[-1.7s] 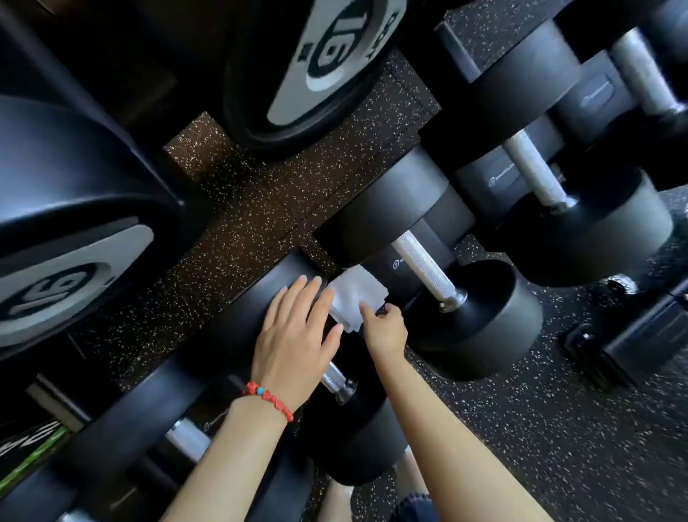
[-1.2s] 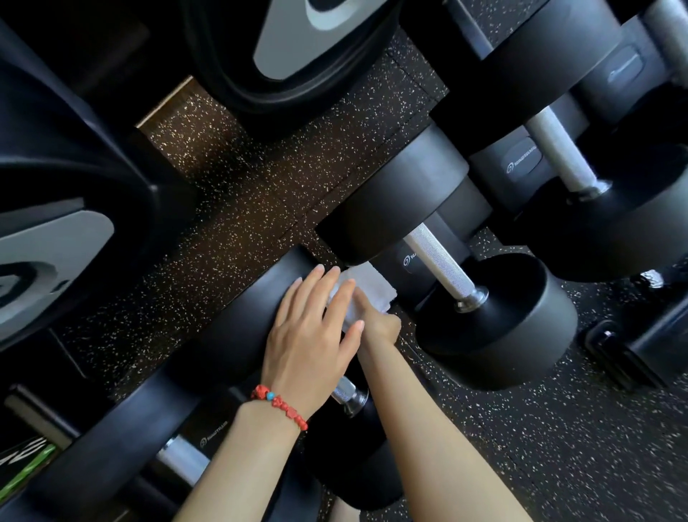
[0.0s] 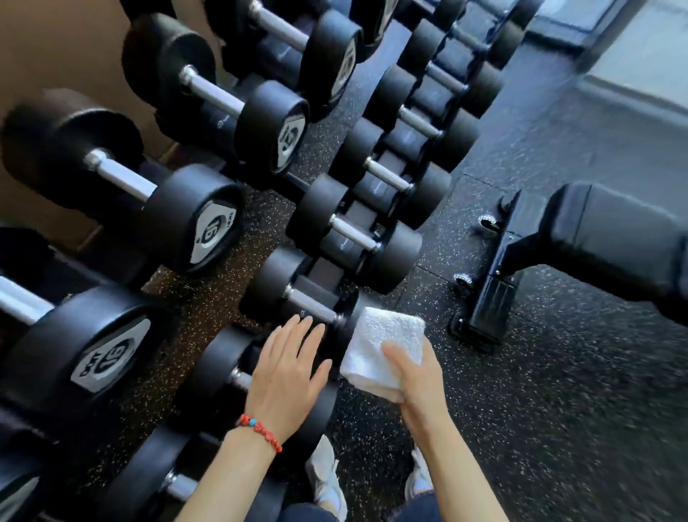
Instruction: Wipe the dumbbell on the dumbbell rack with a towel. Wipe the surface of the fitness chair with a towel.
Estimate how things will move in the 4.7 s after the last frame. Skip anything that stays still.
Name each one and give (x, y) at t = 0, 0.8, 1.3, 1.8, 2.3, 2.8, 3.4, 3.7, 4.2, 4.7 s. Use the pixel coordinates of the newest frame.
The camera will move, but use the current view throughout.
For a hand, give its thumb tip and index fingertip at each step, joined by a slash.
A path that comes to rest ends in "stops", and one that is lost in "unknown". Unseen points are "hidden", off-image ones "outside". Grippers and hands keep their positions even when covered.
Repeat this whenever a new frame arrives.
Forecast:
white folded towel: (383, 351) outside outside (644, 232) (620, 239) (604, 234) (605, 202) (656, 221) (664, 238) (650, 262)
left hand: (326, 344)/(315, 325) outside/(627, 304) (641, 232)/(613, 225) (594, 226)/(579, 218) (573, 231)/(570, 216) (566, 228)/(567, 213) (568, 228)/(566, 213) (578, 227)/(579, 211) (577, 229)/(578, 212) (576, 233)/(575, 217)
right hand: (379, 343)/(389, 329) outside outside (638, 228)/(662, 218) (604, 233)/(614, 229) (589, 233)/(606, 222) (591, 196)/(602, 192) (640, 214)/(658, 209) (646, 230)/(661, 225) (631, 252)/(645, 249)

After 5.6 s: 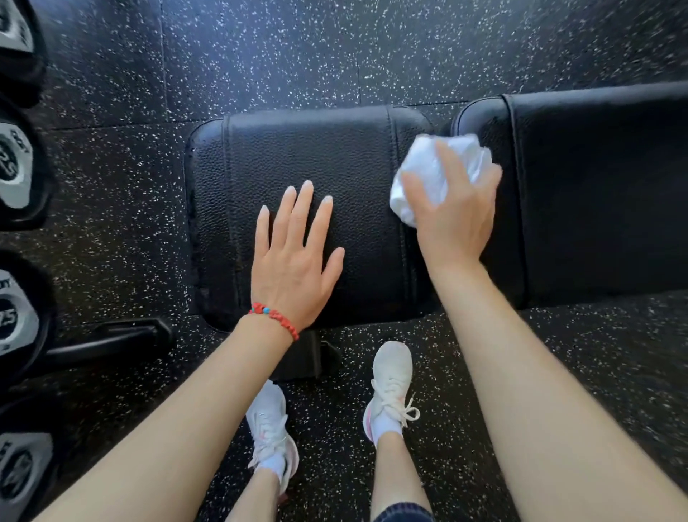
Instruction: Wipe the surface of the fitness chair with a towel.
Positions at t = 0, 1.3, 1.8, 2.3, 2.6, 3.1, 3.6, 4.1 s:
white folded towel: (439, 178) (514, 271) (559, 205) (576, 245) (558, 135) (582, 179) (591, 249) outside
left hand: (335, 243)/(321, 197) (394, 227)/(379, 184) (481, 204)/(471, 161) (477, 205)/(470, 161) (491, 204)/(477, 159) (503, 211)/(486, 167) (536, 227)/(534, 182) (592, 205)/(576, 161)
right hand: (405, 170)/(436, 142) (480, 275)/(509, 243) (526, 197)/(561, 175) (538, 241)/(571, 215) (529, 130)/(553, 107) (556, 180)/(580, 150) (570, 242)/(590, 219) (676, 225)/outside

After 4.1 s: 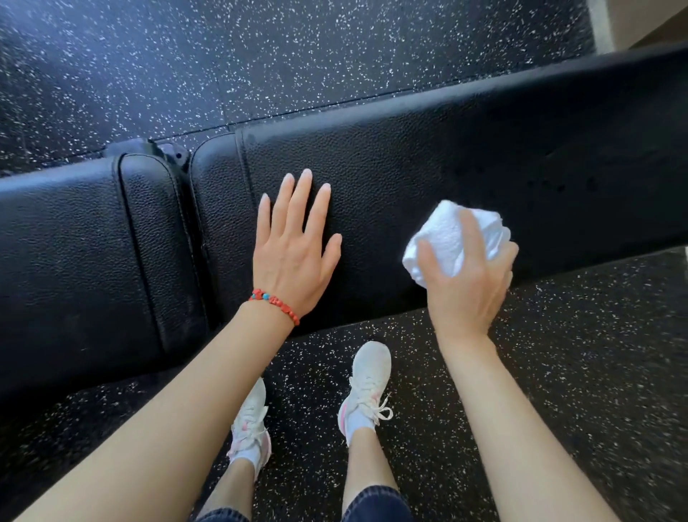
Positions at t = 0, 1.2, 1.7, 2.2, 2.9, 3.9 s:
white folded towel: (455, 243) (489, 122) (520, 134) (546, 190) (590, 209) (616, 180)
left hand: (333, 230)/(319, 187) (354, 208)/(337, 162) (383, 201)/(368, 157) (388, 203)/(373, 161) (441, 214)/(427, 172) (485, 179)/(464, 141)
right hand: (418, 240)/(454, 214) (454, 125)/(486, 93) (483, 138)/(516, 105) (511, 193)/(540, 164) (553, 207)/(584, 178) (587, 180)/(610, 156)

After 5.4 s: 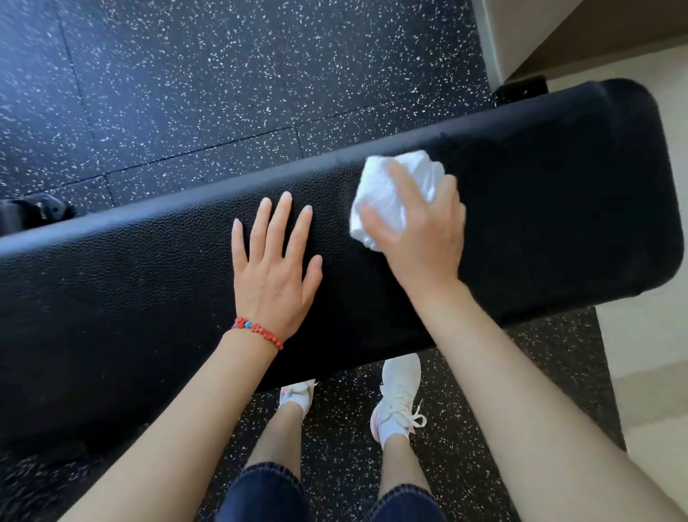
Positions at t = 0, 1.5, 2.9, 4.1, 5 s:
white folded towel: (394, 198) (569, 264) (624, 187) (640, 267) (669, 446)
left hand: (313, 250)/(301, 207) (438, 263)/(422, 220) (513, 214)/(494, 171) (501, 271)/(478, 228) (505, 410)/(481, 335)
right hand: (366, 201)/(392, 168) (531, 262)/(566, 232) (593, 190)/(613, 157) (603, 267)/(633, 239) (619, 434)/(678, 397)

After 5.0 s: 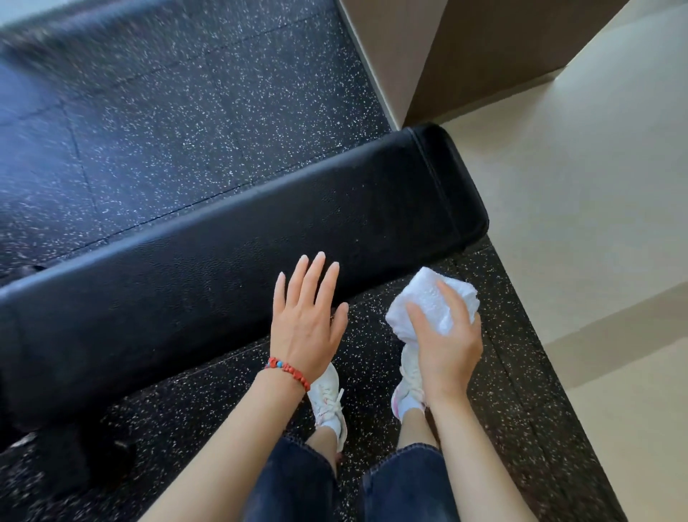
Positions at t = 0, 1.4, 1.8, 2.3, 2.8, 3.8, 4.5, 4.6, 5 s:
white folded towel: (432, 306) outside outside hidden hidden hidden outside outside outside
left hand: (340, 299)/(330, 267) outside outside unknown
right hand: (407, 304)/(434, 279) outside outside unknown

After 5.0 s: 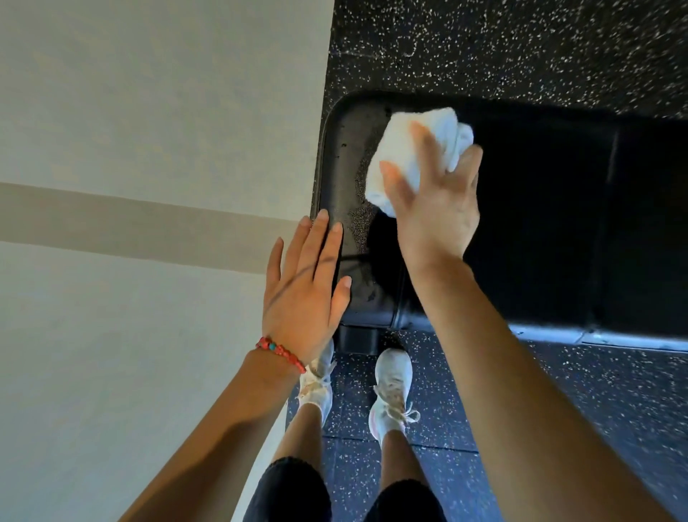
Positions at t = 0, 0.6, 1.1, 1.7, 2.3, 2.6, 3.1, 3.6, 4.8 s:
white folded towel: (416, 158) (417, 165) (539, 179) (564, 155) (564, 228) (509, 264) (492, 305) (640, 318) (633, 250)
left hand: (341, 271)/(332, 224) (345, 261)/(341, 216) (389, 235)/(385, 186) (388, 234)/(382, 188) (408, 262)/(400, 216) (415, 273)/(408, 226) (435, 280)/(430, 239) (531, 280)/(519, 234) (572, 246)/(556, 200)
right hand: (384, 165)/(414, 138) (395, 163)/(420, 125) (508, 170)/(536, 148) (528, 151)/(566, 126) (531, 222)/(560, 201) (472, 266)/(489, 225) (479, 308)/(483, 277) (615, 310)/(621, 283) (617, 244)/(628, 216)

